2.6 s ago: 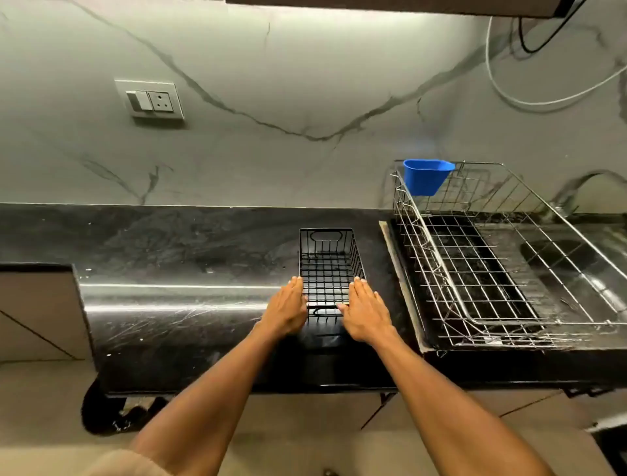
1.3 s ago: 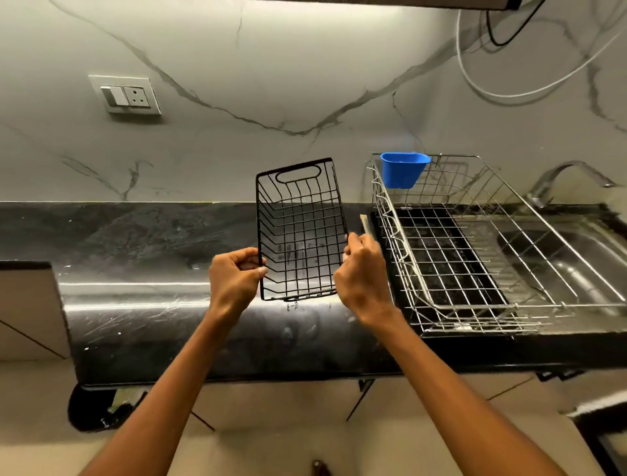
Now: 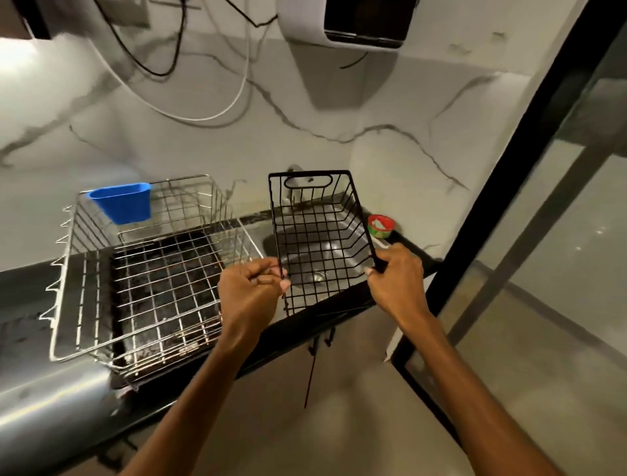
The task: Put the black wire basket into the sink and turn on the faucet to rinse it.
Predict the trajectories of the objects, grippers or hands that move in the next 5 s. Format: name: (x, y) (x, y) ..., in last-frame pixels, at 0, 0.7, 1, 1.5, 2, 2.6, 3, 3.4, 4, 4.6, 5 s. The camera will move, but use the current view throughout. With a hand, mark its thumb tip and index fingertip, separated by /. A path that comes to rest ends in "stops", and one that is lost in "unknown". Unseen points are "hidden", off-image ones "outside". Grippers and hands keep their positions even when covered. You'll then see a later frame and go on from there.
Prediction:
black wire basket: (319, 239) (343, 224) (336, 230) (322, 244) (315, 253) stops
left hand: (284, 282)/(284, 265) (326, 246)/(321, 236) (325, 251)/(324, 242) (312, 260)/(307, 257) (305, 271)/(310, 266) (294, 256)/(299, 257) (297, 200)/(295, 202) (295, 199)/(295, 199) (288, 211)/(291, 214) (308, 223)/(313, 224) (293, 246)/(291, 246)
right hand: (369, 268)/(374, 259) (372, 234)/(376, 224) (361, 241)/(361, 232) (340, 253)/(341, 247) (335, 263)/(338, 260) (334, 262)/(332, 257) (333, 262)/(333, 254) (326, 249)/(322, 244) (311, 231)/(307, 229) (314, 234)/(312, 234) (303, 231)/(299, 232)

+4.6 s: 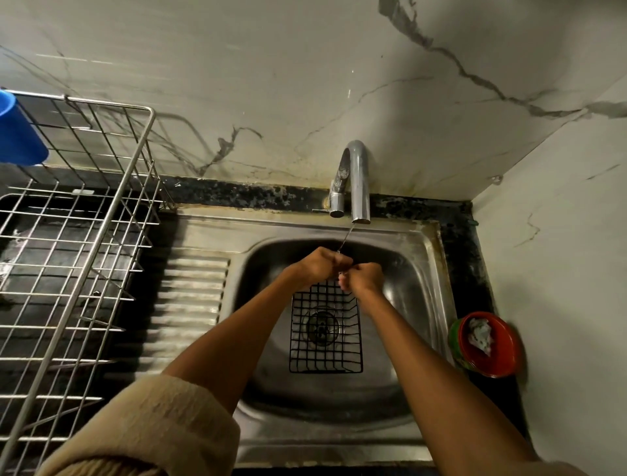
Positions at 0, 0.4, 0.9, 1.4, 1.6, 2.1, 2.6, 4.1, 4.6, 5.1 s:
black wire basket: (325, 319) (325, 319) (328, 318) (323, 337) (325, 324) (318, 299) (315, 301) (316, 314) (318, 318) (324, 301)
left hand: (342, 263)/(352, 267) (296, 287)/(298, 278) (296, 319)/(296, 315) (289, 324)/(293, 326) (298, 323)/(298, 323) (321, 272)/(305, 252) (322, 275)/(301, 250) (301, 265)/(305, 259) (294, 274)/(299, 266) (312, 308)/(287, 283)
right hand: (349, 276)/(342, 277) (330, 265)/(324, 262) (334, 263)/(330, 262) (334, 276)/(331, 267) (339, 264)/(327, 252) (338, 261)/(315, 234) (347, 278)/(346, 233) (347, 244)/(342, 242) (325, 244)/(325, 243) (345, 243)/(321, 228)

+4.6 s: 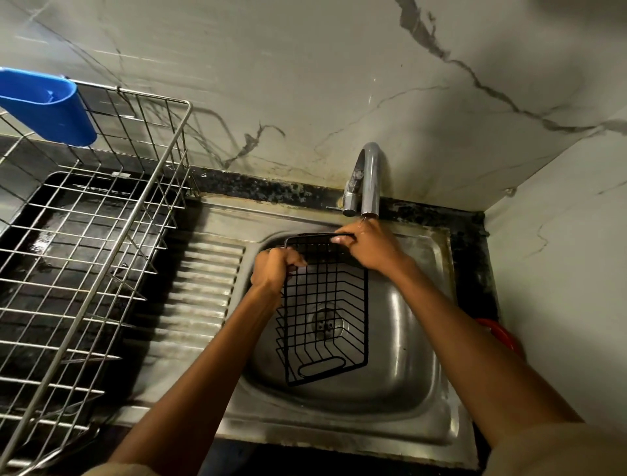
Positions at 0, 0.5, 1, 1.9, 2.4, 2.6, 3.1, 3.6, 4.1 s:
black wire basket: (322, 306) (329, 291) (333, 278) (325, 275) (327, 283) (313, 280) (321, 282) (324, 277) (320, 293)
left hand: (303, 263)/(308, 256) (317, 296)/(296, 274) (317, 266)/(302, 242) (284, 287)/(285, 255) (292, 294)/(286, 259) (269, 300)/(268, 263) (284, 306)/(276, 257) (304, 281)/(301, 256) (298, 302)/(298, 270)
right hand: (335, 238)/(335, 238) (354, 239)/(333, 224) (336, 234)/(314, 219) (349, 244)/(333, 222) (313, 248)/(297, 222) (365, 250)/(344, 228) (355, 240)/(336, 216) (349, 226)/(341, 203) (334, 232)/(312, 208)

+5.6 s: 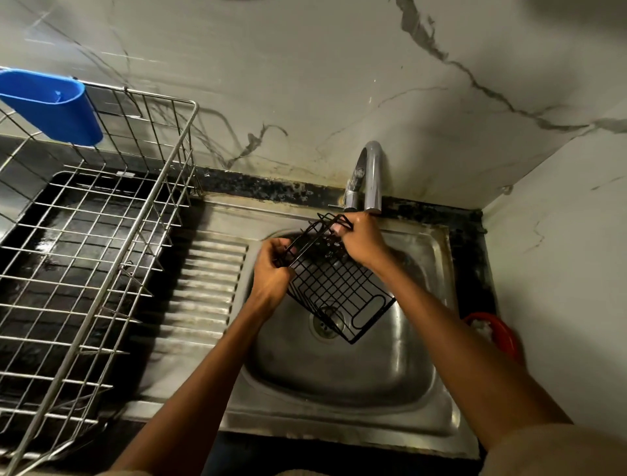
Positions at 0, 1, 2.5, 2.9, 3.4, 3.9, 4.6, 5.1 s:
black wire basket: (336, 278) (339, 271) (328, 276) (331, 276) (319, 277) (316, 283) (344, 275) (339, 271)
left hand: (292, 274)/(289, 247) (303, 270)/(301, 236) (271, 306)/(265, 271) (324, 271)/(314, 244) (297, 280)/(294, 253) (286, 292)/(289, 265) (321, 276)/(302, 235) (310, 256)/(309, 239)
right hand: (332, 231)/(331, 234) (340, 247)/(334, 210) (366, 227)/(346, 208) (351, 224)/(316, 207) (369, 238)/(351, 212) (357, 234)/(344, 216) (353, 223)/(344, 210) (337, 237)/(330, 217)

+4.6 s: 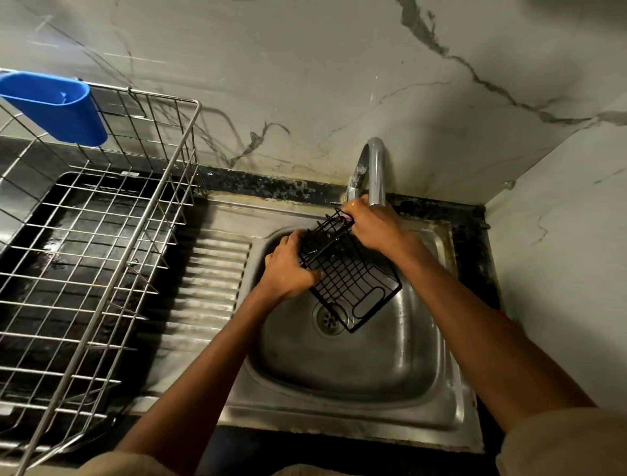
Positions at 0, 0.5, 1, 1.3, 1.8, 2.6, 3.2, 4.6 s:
black wire basket: (347, 271) (342, 267) (350, 271) (325, 264) (328, 279) (356, 274) (352, 275) (344, 279)
left hand: (324, 272)/(305, 231) (312, 252)/(312, 235) (305, 272)/(307, 244) (279, 275)/(277, 244) (285, 310)/(293, 297) (309, 265)/(317, 273) (307, 238)/(309, 258) (303, 254)/(300, 255)
right hand: (355, 219)/(346, 206) (339, 233)/(332, 214) (330, 228)/(321, 223) (367, 229)/(353, 215) (355, 219)/(359, 215) (362, 246)/(353, 254) (347, 253)/(334, 255) (322, 245)/(323, 245)

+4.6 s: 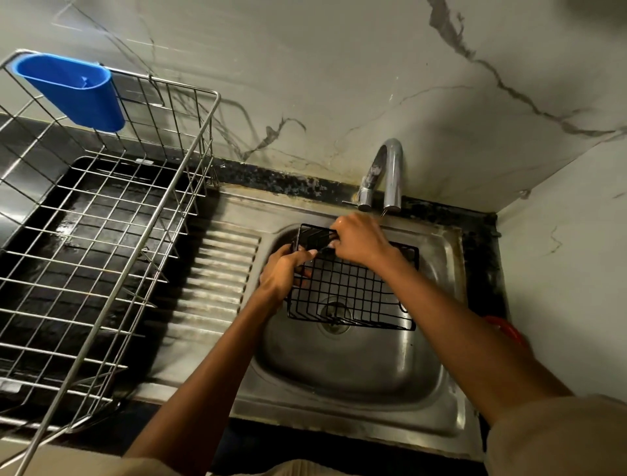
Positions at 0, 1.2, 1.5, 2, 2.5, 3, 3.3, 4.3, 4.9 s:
black wire basket: (353, 279) (347, 296) (340, 294) (348, 292) (331, 276) (337, 270) (353, 280) (367, 282) (346, 272)
left hand: (314, 252)/(310, 252) (333, 270)/(332, 246) (320, 266)/(324, 252) (318, 266)/(321, 260) (302, 265)/(295, 252) (313, 283)/(309, 235) (318, 268)/(318, 265) (343, 236)/(367, 243) (311, 225)/(328, 237)
right hand: (333, 244)/(334, 243) (342, 227)/(329, 216) (370, 238)/(375, 245) (353, 228)/(354, 222) (353, 258)/(345, 250) (376, 247)/(365, 228) (392, 272)/(392, 247) (369, 227)/(384, 209) (360, 216)/(347, 232)

